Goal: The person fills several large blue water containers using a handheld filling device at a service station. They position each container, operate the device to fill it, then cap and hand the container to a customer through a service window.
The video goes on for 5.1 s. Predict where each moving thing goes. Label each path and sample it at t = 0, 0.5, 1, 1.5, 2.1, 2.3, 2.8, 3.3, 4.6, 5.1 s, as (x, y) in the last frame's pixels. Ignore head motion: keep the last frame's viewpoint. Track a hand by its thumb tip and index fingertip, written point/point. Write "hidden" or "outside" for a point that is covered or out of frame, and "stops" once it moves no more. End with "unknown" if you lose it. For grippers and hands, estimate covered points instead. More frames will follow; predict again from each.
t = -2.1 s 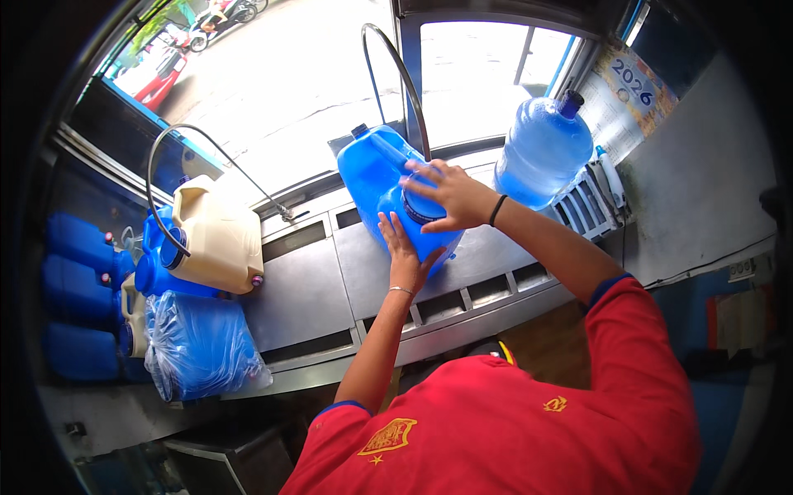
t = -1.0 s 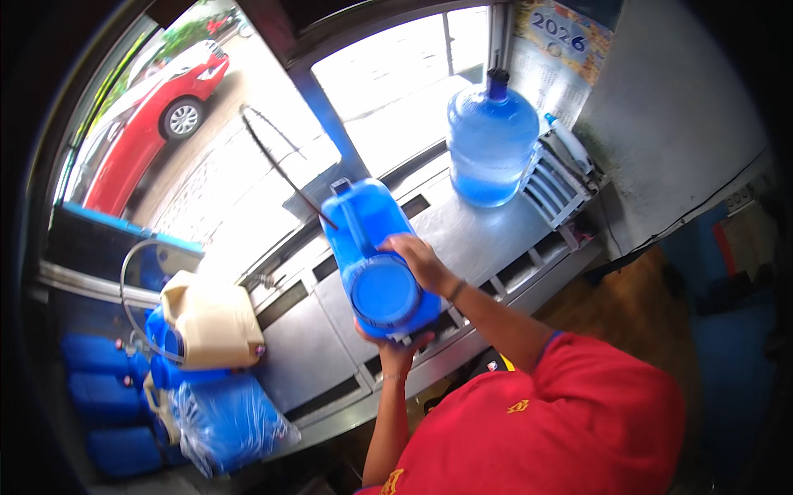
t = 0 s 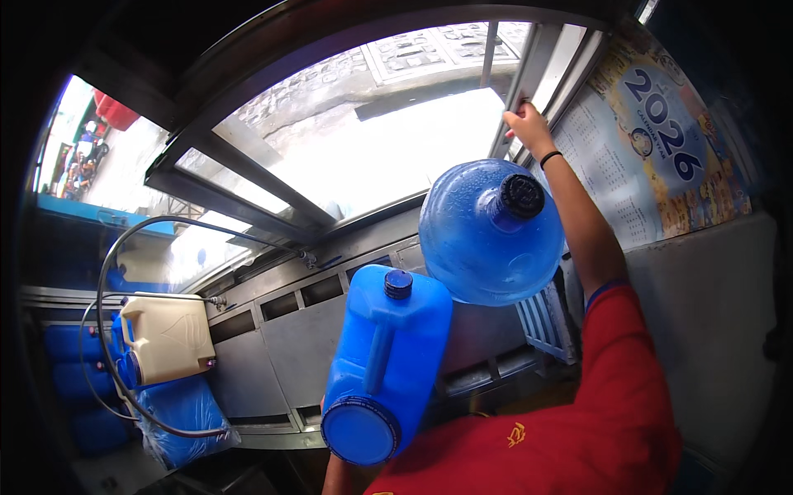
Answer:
blue rectangular water jug: (385, 359) (390, 347) (384, 357) (387, 354) (387, 348) (388, 348) (389, 341) (390, 336) (398, 303) (398, 303)
round translucent blue water bottle: (491, 231) (491, 231) (493, 231) (480, 218) (428, 165) (411, 154) (374, 133) (343, 128) (297, 132) (294, 137)
metal-framed sliding window pane: (359, 121) (232, 213) stops
left hand: (378, 419)/(341, 395) (374, 416)/(341, 391) (313, 408)/(318, 384) (366, 432)/(337, 400) (358, 428)/(335, 405) (361, 429)/(337, 406) (364, 430)/(339, 410) (313, 445)/(312, 418) (326, 390)/(316, 395) (350, 366)/(316, 363)
right hand: (505, 114)/(510, 116) (440, 85)/(421, 89) (483, 313)/(533, 276) (506, 276)/(485, 264) (429, 244)/(494, 190) (413, 228)/(477, 174) (379, 194)/(436, 143) (372, 167)/(407, 136) (334, 150)/(354, 132) (318, 136)/(328, 129)

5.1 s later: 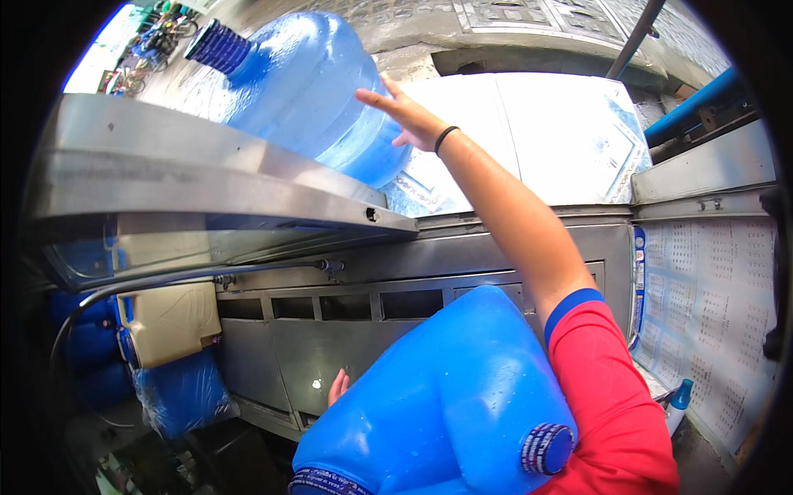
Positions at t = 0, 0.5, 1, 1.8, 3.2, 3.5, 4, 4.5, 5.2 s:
blue rectangular water jug: (440, 402) (440, 402) (440, 402) (477, 414) (652, 80) (652, 81) (651, 92) (659, 105) (655, 119)
round translucent blue water bottle: (316, 99) (368, 63) (296, 92) (298, 101) stops
left hand: (364, 385)/(328, 369) (398, 360)/(352, 353) (390, 360)/(346, 353) (439, 427)/(381, 391) (616, 135)/(599, 80) (623, 140)/(604, 80) (618, 173)/(595, 110) (632, 189)/(610, 128) (352, 184)/(322, 188)
right hand: (361, 98)/(386, 83) (366, 104)/(386, 69) (329, 132)/(354, 93) outside/(568, 492) (663, 54)/(663, 11) (660, 40)/(659, 8) (660, 73)/(658, 27) (681, 84)/(676, 43) (680, 64)/(683, 57)

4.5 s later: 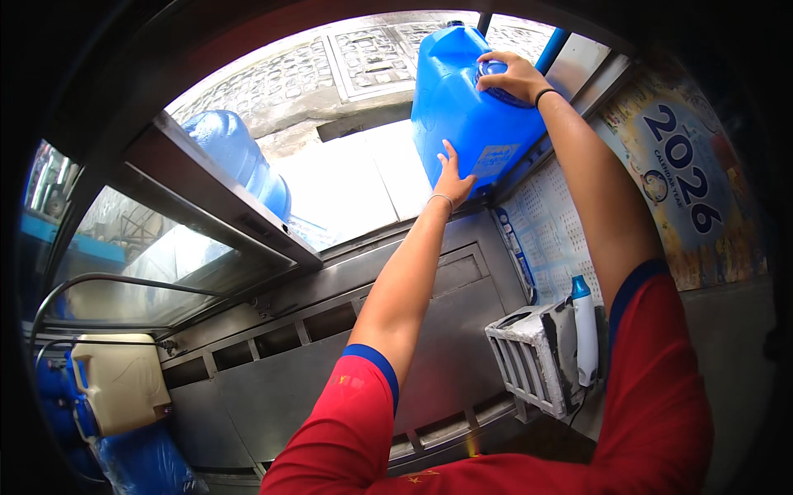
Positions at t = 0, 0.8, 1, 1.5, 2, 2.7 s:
blue rectangular water jug: (473, 109) (471, 120) (477, 117) stops
metal-framed sliding window pane: (167, 247) (173, 248) (238, 190) (316, 147) (363, 145) (363, 145)
left hand: (473, 176)/(446, 141) (275, 200)/(255, 211) (356, 163)/(340, 174) (453, 134)/(435, 148) (431, 327)/(433, 316) outside
right hand: (481, 86)/(480, 59) (479, 73)/(485, 67) (462, 111)/(485, 76) (479, 125)/(478, 77) (521, 133)/(517, 112) (441, 265)/(427, 251)

